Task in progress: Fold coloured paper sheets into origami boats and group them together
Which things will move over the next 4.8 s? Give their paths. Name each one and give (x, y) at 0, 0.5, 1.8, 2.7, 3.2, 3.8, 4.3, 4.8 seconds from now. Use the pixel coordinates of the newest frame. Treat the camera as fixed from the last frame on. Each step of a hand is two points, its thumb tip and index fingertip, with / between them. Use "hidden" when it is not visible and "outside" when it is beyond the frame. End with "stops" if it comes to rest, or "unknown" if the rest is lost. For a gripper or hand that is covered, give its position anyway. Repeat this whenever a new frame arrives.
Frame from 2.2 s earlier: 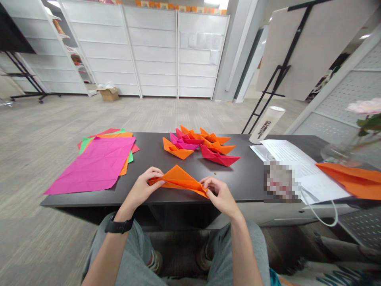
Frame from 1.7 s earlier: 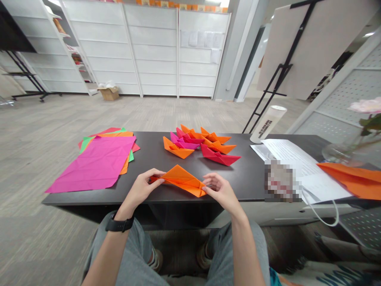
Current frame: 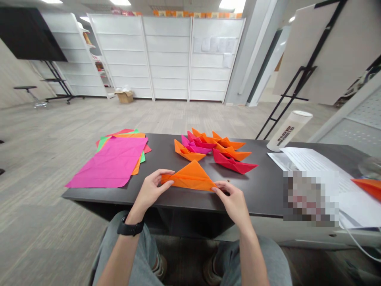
left hand: (172, 181)/(171, 174) (164, 175)/(162, 174) (171, 181)/(172, 183) (171, 181)/(166, 183) (170, 178)/(168, 172) (170, 181)/(168, 176) (169, 180)/(169, 176) (172, 182)/(167, 172)
right hand: (212, 186)/(211, 186) (215, 186)/(215, 186) (216, 187)/(217, 187) (215, 186)/(219, 177) (214, 188)/(214, 186) stops

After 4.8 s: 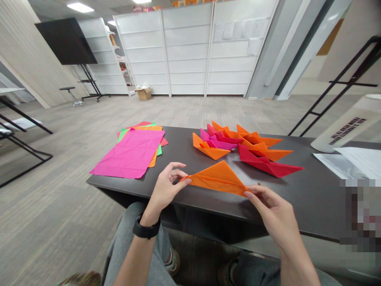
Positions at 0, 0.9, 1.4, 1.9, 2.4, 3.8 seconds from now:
left hand: (191, 179)/(185, 168) (188, 178)/(185, 173) (187, 177)/(187, 178) (187, 175)/(188, 171) (192, 182)/(188, 171) (192, 176)/(187, 175)
right hand: (245, 191)/(243, 190) (240, 193)/(239, 190) (240, 191)/(242, 184) (242, 189)/(246, 182) (242, 189)/(245, 184) (244, 187)/(240, 189)

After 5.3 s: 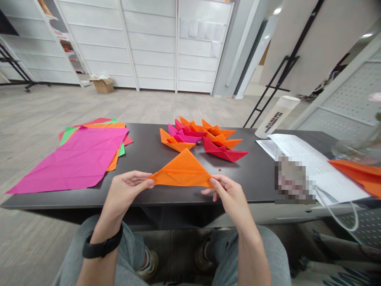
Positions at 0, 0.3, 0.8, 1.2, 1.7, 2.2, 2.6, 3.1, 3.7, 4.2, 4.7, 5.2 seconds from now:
orange folded paper: (183, 171) (181, 158) (164, 170) (170, 174) (175, 170) (176, 173) (183, 178) (182, 179) (177, 182) (182, 195) (178, 193) (171, 191)
left hand: (155, 180)/(151, 175) (150, 179)/(141, 163) (166, 187)/(167, 189) (172, 188)/(174, 178) (172, 188)/(177, 182) (169, 186)/(177, 184) (173, 188)/(183, 185) (172, 188)/(180, 182) (166, 193)/(172, 188) (160, 193)/(163, 186) (156, 184)/(163, 183) (151, 186)/(165, 184)
right hand: (209, 177)/(205, 181) (206, 172)/(199, 173) (188, 188)/(193, 166) (172, 197)/(166, 182) (174, 193)/(167, 187) (175, 195)/(169, 192) (175, 193)/(175, 193) (179, 192)/(175, 194) (183, 187)/(184, 179) (196, 183)/(196, 177) (199, 182)/(191, 177) (194, 189)/(176, 180)

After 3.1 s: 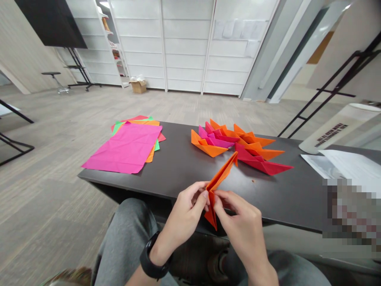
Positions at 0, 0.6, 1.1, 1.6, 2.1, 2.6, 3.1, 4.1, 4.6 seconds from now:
orange folded paper: (217, 184) (211, 186) (216, 200) (210, 196) (202, 193) (203, 196) (202, 198) (206, 201) (205, 199)
left hand: (208, 191)/(215, 186) (200, 194)/(205, 190) (194, 192)/(198, 187) (189, 184)/(197, 184) (183, 184)/(196, 185) (187, 207)/(198, 199) (188, 211)/(202, 202) (192, 186)/(197, 182) (181, 191)/(184, 193)
right hand: (215, 197)/(209, 197) (217, 192)/(217, 184) (230, 191)/(229, 185) (232, 191)/(223, 183) (226, 196)/(207, 183) (222, 200)/(201, 187) (218, 211)/(198, 193) (218, 190)/(213, 184) (226, 202)/(217, 196)

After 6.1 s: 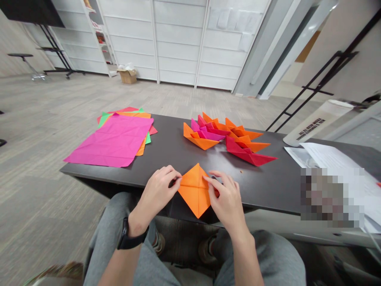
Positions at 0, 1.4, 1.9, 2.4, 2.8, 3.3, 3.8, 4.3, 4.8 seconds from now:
orange folded paper: (196, 190) (191, 190) (191, 190) (191, 190) (195, 192) (189, 199) (176, 185) (181, 190) (191, 180)
right hand: (213, 184)/(202, 178) (195, 193)/(189, 179) (195, 193)/(189, 179) (196, 192)/(190, 184) (207, 198)/(201, 183) (222, 196)/(216, 182) (189, 198)/(182, 185) (199, 195)/(186, 186) (195, 202)/(193, 176)

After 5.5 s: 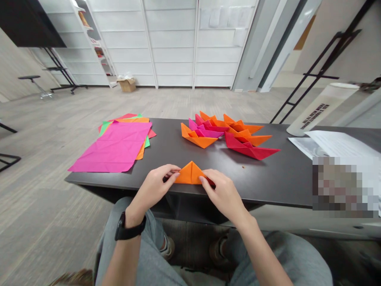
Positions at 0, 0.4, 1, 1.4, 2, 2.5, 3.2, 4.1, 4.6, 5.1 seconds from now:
orange folded paper: (191, 174) (191, 172) (192, 172) (190, 172) (191, 173) (189, 166) (190, 172) (184, 172) (194, 177) (192, 178)
left hand: (178, 173)/(181, 172) (183, 181)/(190, 175) (183, 194)/(190, 177) (165, 190)/(170, 181) (178, 182)/(180, 175) (180, 174)/(170, 154) (190, 176)/(188, 164) (182, 179)/(174, 169) (179, 177)/(184, 174) (182, 176)/(185, 171)
right hand: (202, 178)/(196, 176) (202, 176)/(195, 175) (207, 200)/(200, 177) (208, 199)/(198, 177) (202, 183)/(198, 169) (191, 184)/(196, 154) (192, 180)/(182, 179) (196, 178)/(191, 168) (205, 175)/(201, 168) (200, 176)/(196, 169)

